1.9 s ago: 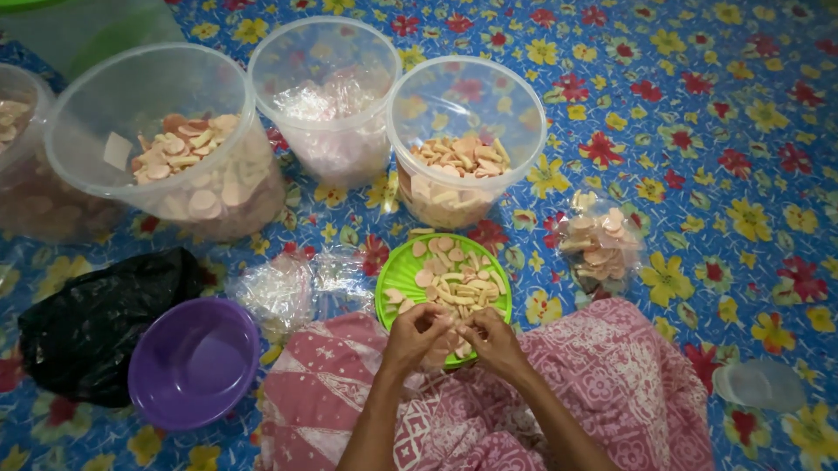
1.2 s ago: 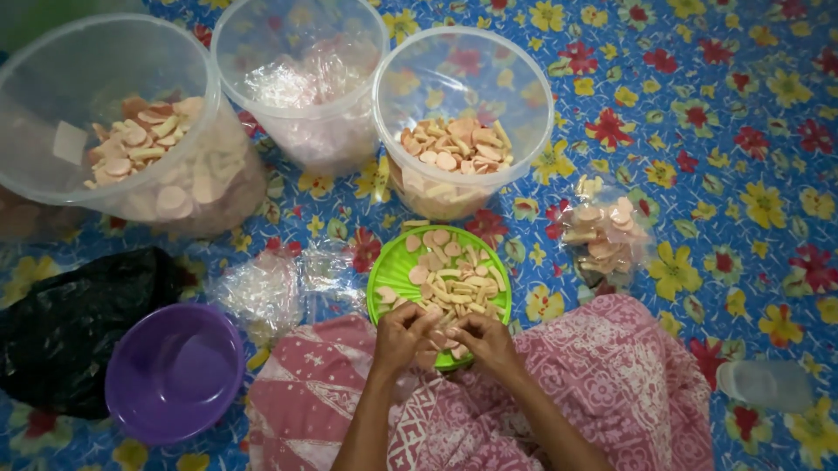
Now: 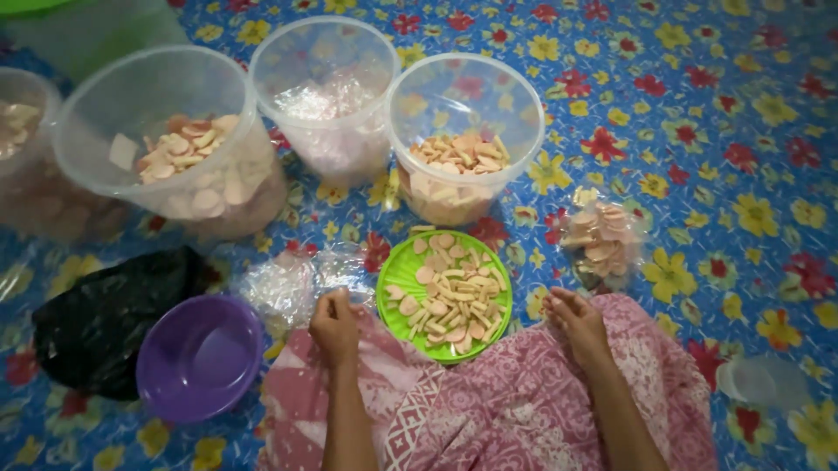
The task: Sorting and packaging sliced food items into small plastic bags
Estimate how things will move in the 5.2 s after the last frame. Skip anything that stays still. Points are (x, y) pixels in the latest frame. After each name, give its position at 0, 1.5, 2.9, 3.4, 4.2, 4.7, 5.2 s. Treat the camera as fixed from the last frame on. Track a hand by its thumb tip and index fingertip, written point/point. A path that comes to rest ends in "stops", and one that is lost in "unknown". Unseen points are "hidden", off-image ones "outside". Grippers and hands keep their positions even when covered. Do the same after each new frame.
small clear plastic bag: hidden (334, 256) (476, 344) (471, 344) (465, 336) (443, 313) (429, 310)
left hand: (347, 293)/(351, 294) (345, 270)/(341, 274) (466, 343)/(468, 335) (471, 350)/(475, 352) (462, 334)/(462, 326) (442, 313)/(435, 299) (430, 312)/(419, 298)
right hand: (552, 301)/(554, 288) (536, 300)/(536, 288) (492, 345)/(488, 338) (472, 356)/(478, 360) (487, 341)/(477, 339) (469, 318)/(460, 308) (458, 345)/(458, 340)

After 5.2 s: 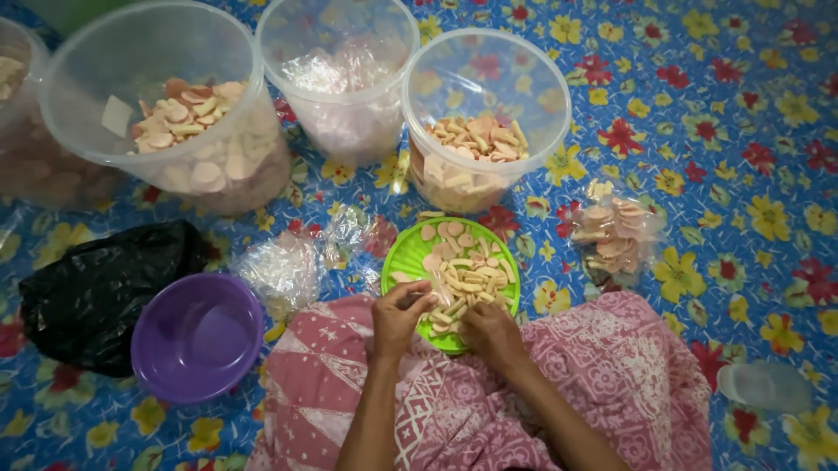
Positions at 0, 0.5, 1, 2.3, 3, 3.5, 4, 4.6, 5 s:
small clear plastic bag: (439, 296) (446, 308) (459, 318) (447, 286) (448, 283) (459, 307) (457, 311) stops
left hand: (440, 298)/(429, 283) (441, 308)/(435, 291) (455, 322)/(453, 304) (440, 291)/(435, 273) (442, 292)/(434, 271) (458, 311)/(451, 284) (459, 323)/(451, 284) (453, 310)/(447, 292) (446, 301)/(446, 296)
right hand: (463, 331)/(464, 325) (466, 335)/(469, 327) (474, 315)/(471, 304) (486, 270)/(482, 262) (480, 279)/(479, 264) (473, 306)/(471, 298) (459, 322)/(466, 297) (473, 316)/(465, 301) (459, 323)/(458, 310)

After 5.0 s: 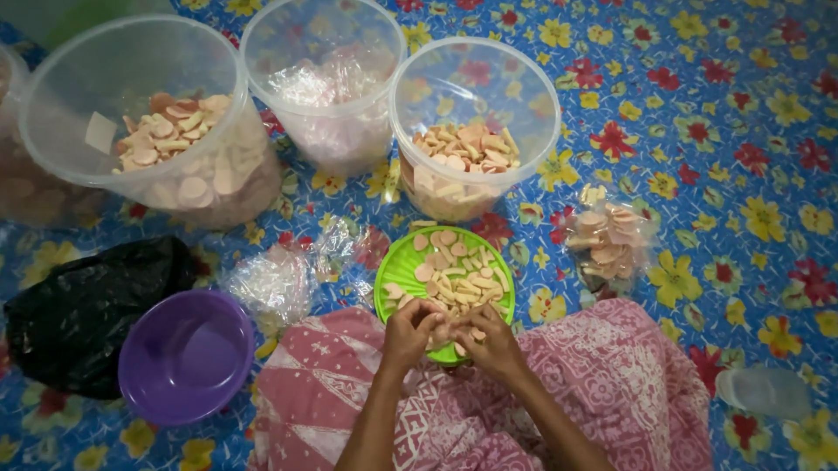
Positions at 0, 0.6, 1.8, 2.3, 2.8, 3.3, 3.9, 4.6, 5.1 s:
small clear plastic bag: (446, 328) (441, 305) (445, 302) (447, 316) (449, 324) stops
left hand: (440, 315)/(441, 310) (446, 309)/(429, 287) (435, 302)/(422, 280) (444, 317)/(436, 296) (452, 322)/(447, 311) (448, 315)/(445, 317) (448, 306)/(444, 302) (449, 310)/(445, 315) (432, 301)/(445, 306)
right hand: (455, 336)/(454, 323) (453, 304)/(451, 296) (458, 293)/(459, 280) (457, 327)/(461, 303) (453, 337)/(457, 312) (461, 324)/(459, 321) (456, 312)/(454, 306) (454, 322)/(456, 319) (473, 329)/(475, 337)

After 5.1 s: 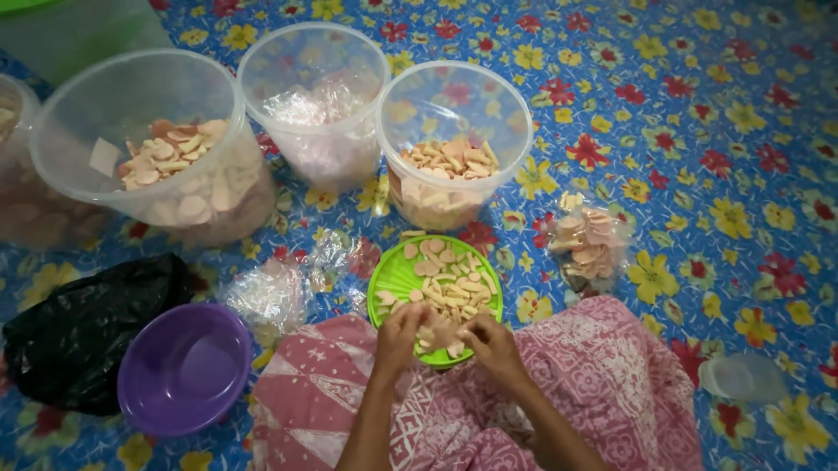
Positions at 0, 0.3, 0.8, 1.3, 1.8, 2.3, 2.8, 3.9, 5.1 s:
small clear plastic bag: (440, 330) (534, 260) (525, 242) (519, 228) stops
small clear plastic bag: hidden hidden hidden hidden (333, 243) (337, 242) (392, 265) (463, 351) (457, 326)
left hand: (419, 305)/(432, 310) (385, 302)/(394, 299) (330, 297)/(332, 296) (331, 279)/(327, 277) (327, 254)/(323, 257) (333, 251)/(332, 253) (372, 265)/(376, 268) (472, 346)/(466, 341) (459, 341)/(444, 304)
right hand: (459, 331)/(462, 338) (553, 276)/(553, 269) (577, 286)/(576, 272) (526, 300)/(524, 291) (518, 298)/(514, 290) (515, 297)/(512, 291) (501, 300)/(494, 292) (470, 349)/(467, 340) (484, 341)/(468, 339)

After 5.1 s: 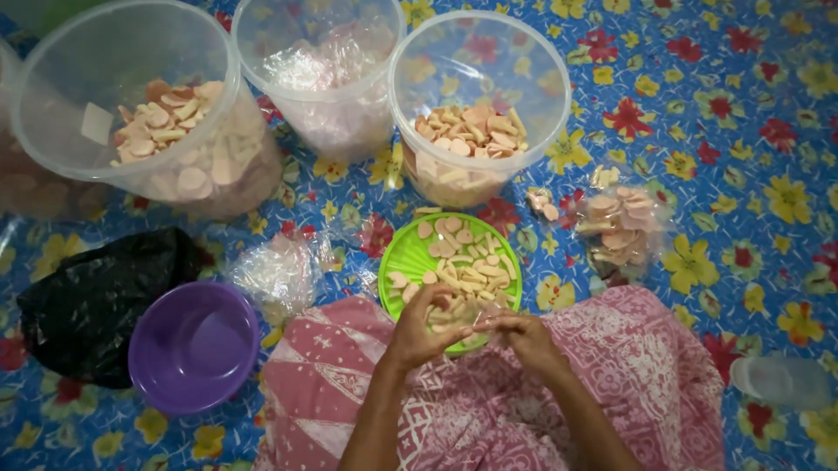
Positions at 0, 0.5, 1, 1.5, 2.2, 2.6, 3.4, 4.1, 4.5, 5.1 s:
small clear plastic bag: (469, 315) (466, 307) (449, 300) (445, 307) (463, 323) (461, 327) (426, 293) (446, 298) (457, 316) (460, 322)
left hand: (470, 334)/(456, 292) (466, 323)/(454, 287) (438, 303)/(431, 291) (435, 312)/(429, 297) (455, 328)/(451, 314) (462, 328)/(455, 309) (423, 285)/(408, 269) (445, 308)/(434, 283) (455, 325)/(446, 296) (457, 326)/(452, 298)
right hand: (498, 330)/(479, 328) (498, 330)/(472, 312) (498, 315)/(492, 307) (478, 329)/(482, 319) (477, 320)/(480, 306) (464, 325)/(465, 311) (458, 294)/(452, 278) (470, 305)/(471, 290) (466, 315)/(465, 299) (467, 318)/(471, 311)

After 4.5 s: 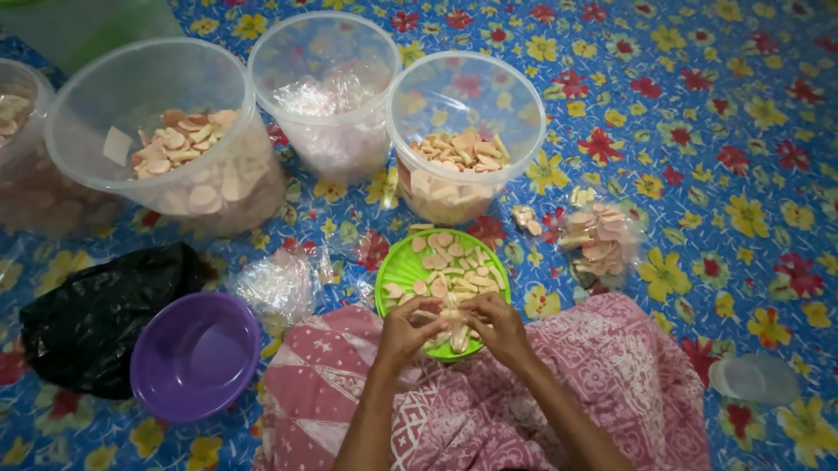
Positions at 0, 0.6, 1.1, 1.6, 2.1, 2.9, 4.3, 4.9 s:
small clear plastic bag: (453, 318) (456, 323) (456, 318) (451, 296) (449, 303) (452, 318) (436, 288) (426, 286)
left hand: (451, 325)/(443, 299) (453, 325)/(449, 299) (453, 324)/(451, 298) (446, 307)/(435, 277) (447, 309)/(435, 272) (439, 308)/(439, 304) (433, 296)/(423, 271) (421, 291)/(407, 267)
right hand: (462, 317)/(460, 302) (462, 320)/(466, 315) (471, 311)/(472, 307) (494, 305)/(495, 291) (456, 310)/(458, 299) (470, 312)/(466, 309) (441, 281)/(441, 276) (440, 311)/(440, 309)

